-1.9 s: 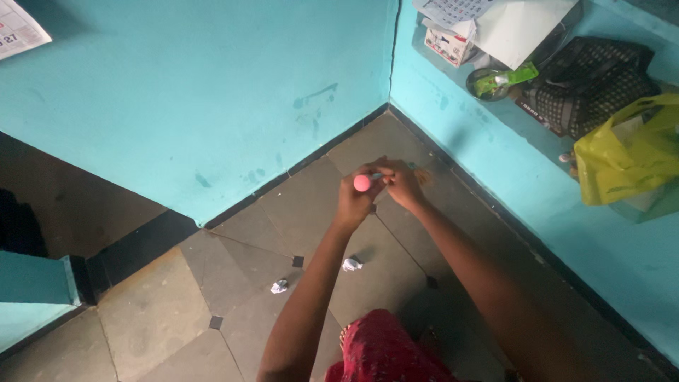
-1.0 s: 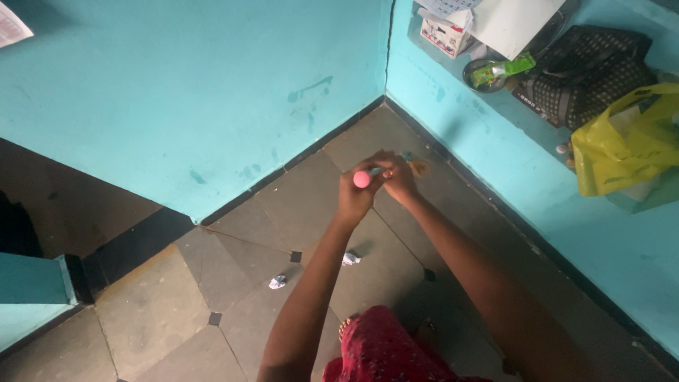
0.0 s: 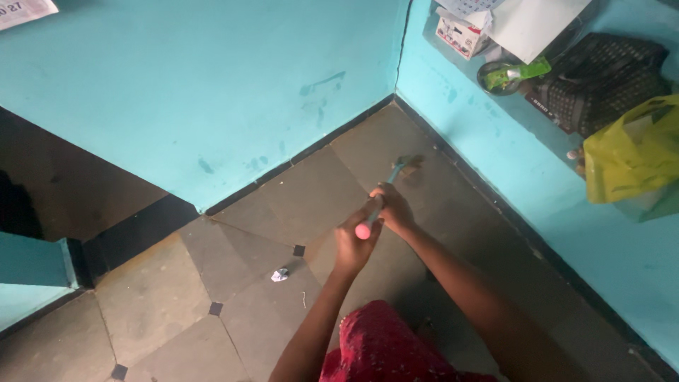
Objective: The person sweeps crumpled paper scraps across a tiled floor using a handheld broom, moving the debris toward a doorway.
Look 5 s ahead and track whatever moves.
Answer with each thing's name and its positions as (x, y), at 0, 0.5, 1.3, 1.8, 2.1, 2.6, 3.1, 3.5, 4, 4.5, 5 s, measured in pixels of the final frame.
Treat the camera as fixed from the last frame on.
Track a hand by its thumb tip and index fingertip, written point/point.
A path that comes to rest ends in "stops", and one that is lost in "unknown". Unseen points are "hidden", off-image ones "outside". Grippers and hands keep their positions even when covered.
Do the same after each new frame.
broom with pink-tipped blue handle: (386, 187) (382, 189) (408, 144) (404, 120) (417, 93) (383, 95) (402, 82) (384, 90) (410, 110) (371, 138) (397, 158)
left hand: (380, 221)/(376, 199) (381, 238)/(368, 233) (394, 181)/(401, 176) (435, 163)/(436, 146) (437, 125)/(438, 113) (413, 122)/(405, 122) (426, 103)/(423, 97) (409, 112)/(408, 104) (409, 124)/(406, 118) (386, 175)/(377, 175) (407, 189)/(400, 189)
right hand: (373, 203)/(374, 197) (371, 215)/(372, 211) (388, 173)/(389, 165) (402, 152)/(402, 150) (414, 131)/(414, 128) (385, 125)/(382, 124) (407, 136)/(400, 123) (378, 122)/(379, 123) (397, 144)/(393, 139) (364, 175)/(363, 172) (385, 194)/(381, 188)

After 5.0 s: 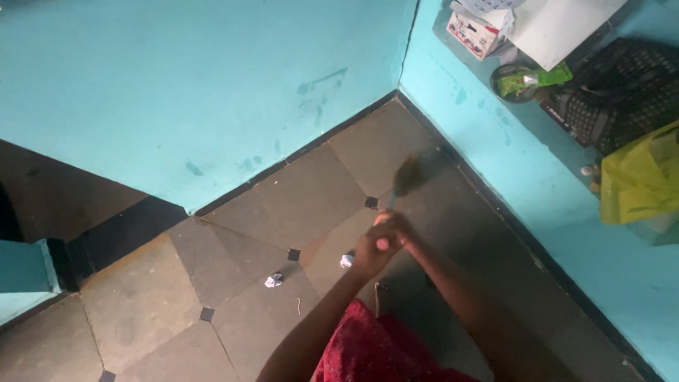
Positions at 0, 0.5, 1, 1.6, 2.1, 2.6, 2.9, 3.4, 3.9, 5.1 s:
broom with pink-tipped blue handle: (392, 199) (381, 186) (376, 210) (439, 216) (417, 217) (437, 252) (439, 233) (444, 272) (417, 262) (380, 321)
left hand: (402, 243)/(395, 242) (400, 243)/(388, 243) (411, 250)/(408, 246) (438, 265)/(431, 264) (451, 287)/(440, 284) (459, 293)/(452, 289) (474, 302)/(460, 299) (461, 320)/(451, 320) (429, 339)/(417, 337) (395, 374)/(390, 372)
right hand: (378, 232)/(374, 226) (371, 223)/(373, 219) (376, 241)/(375, 239) (411, 240)/(412, 236) (414, 250)/(411, 242) (424, 280)/(421, 277) (428, 257)/(424, 255) (418, 291)/(419, 289) (401, 277)/(399, 273) (361, 339)/(362, 336)

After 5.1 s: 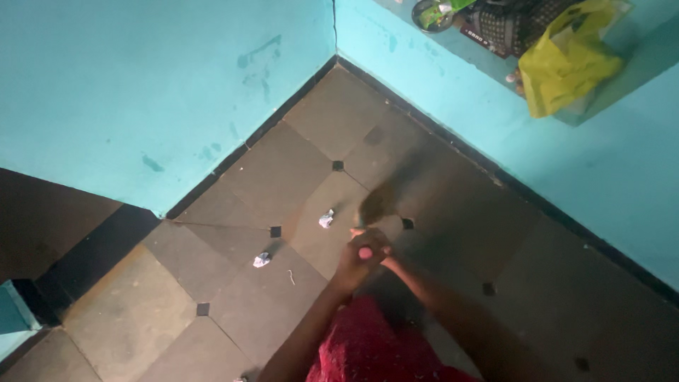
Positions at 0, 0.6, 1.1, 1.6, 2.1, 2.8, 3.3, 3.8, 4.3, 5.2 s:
broom with pink-tipped blue handle: (365, 223) (462, 205) (427, 202) (466, 216) (432, 207) (409, 234) (401, 264) (439, 258) (412, 251) (447, 248)
left hand: (386, 253)/(381, 252) (461, 248)/(451, 249) (466, 256)/(452, 257) (488, 251)/(476, 254) (448, 254)/(440, 234) (407, 284)/(407, 274) (396, 288)/(397, 277) (424, 294)/(430, 281) (431, 310)/(435, 300) (475, 308)/(476, 293)
right hand: (354, 252)/(354, 250) (434, 233)/(435, 230) (420, 229)/(419, 225) (442, 237)/(443, 235) (412, 229)/(412, 226) (391, 252)/(390, 250) (378, 273)/(376, 266) (410, 265)/(415, 265) (404, 274)/(398, 275) (437, 274)/(437, 271)

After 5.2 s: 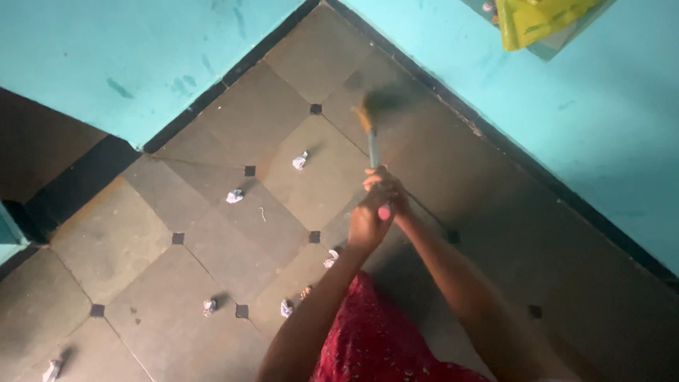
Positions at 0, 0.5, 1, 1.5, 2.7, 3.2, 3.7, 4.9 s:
broom with pink-tipped blue handle: (375, 155) (402, 213) (352, 172) (340, 222) (231, 230) (256, 255) (326, 248) (290, 308)
left hand: (391, 209)/(393, 194) (370, 219)/(369, 212) (351, 225)/(353, 215) (315, 244)/(318, 238) (233, 285)/(231, 279) (241, 284)/(242, 279) (299, 292)/(299, 291) (283, 354)/(283, 347)
right hand: (370, 187)/(370, 184) (360, 213)/(359, 209) (339, 203)/(339, 201) (318, 237)/(312, 232) (236, 242)/(246, 256) (242, 269)/(244, 264) (306, 262)/(307, 258) (278, 317)/(277, 306)

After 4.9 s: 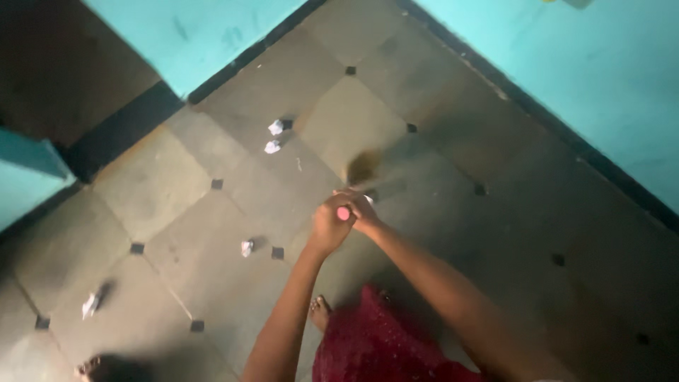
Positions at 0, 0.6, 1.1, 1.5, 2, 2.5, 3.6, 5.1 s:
broom with pink-tipped blue handle: (351, 187) (371, 191) (321, 166) (348, 203) (306, 177) (315, 200) (279, 148) (286, 105)
crumpled pinkish paper scrap: (368, 198) (368, 198) (368, 198) (368, 198) (263, 151) (250, 151) stops
left hand: (352, 213)/(352, 206) (353, 214)/(357, 210) (342, 210)/(343, 206) (333, 221)/(337, 210) (337, 225)/(341, 223) (312, 235)/(316, 232) (303, 185)/(304, 172) (301, 122)/(299, 113)
right hand: (336, 207)/(335, 197) (343, 207)/(341, 199) (318, 197)/(321, 193) (326, 213)/(320, 211) (315, 210)/(315, 206) (312, 227)/(309, 221) (287, 179)/(286, 173) (295, 141)/(295, 144)

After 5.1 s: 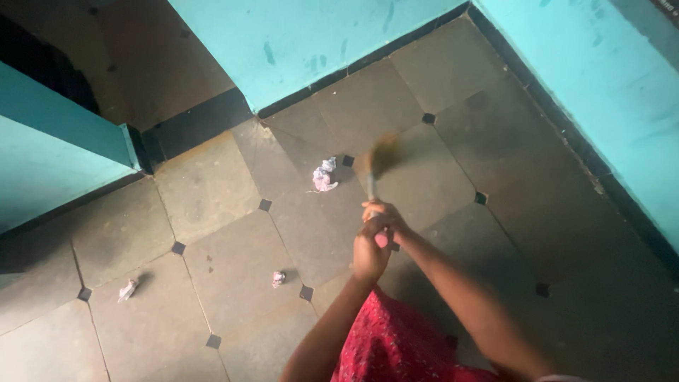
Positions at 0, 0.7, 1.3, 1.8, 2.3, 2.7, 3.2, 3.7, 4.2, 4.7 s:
broom with pink-tipped blue handle: (373, 191) (384, 128) (323, 101) (380, 74) (335, 18) (416, 8) (344, 33) (394, 33) (362, 15) (386, 46)
left hand: (389, 229)/(390, 219) (405, 176)/(405, 163) (366, 150)/(363, 137) (385, 115)/(385, 112) (400, 67)/(393, 61) (438, 30)/(430, 25) (413, 31)/(403, 32) (433, 42)/(426, 38) (432, 43)/(426, 38) (410, 65)/(408, 63)
right hand: (368, 219)/(366, 220) (378, 165)/(381, 156) (337, 138)/(330, 134) (373, 103)/(371, 103) (382, 48)/(354, 47) (416, 45)/(410, 52) (362, 53)/(359, 50) (399, 64)/(397, 66) (377, 35)/(375, 24) (396, 76)/(386, 81)

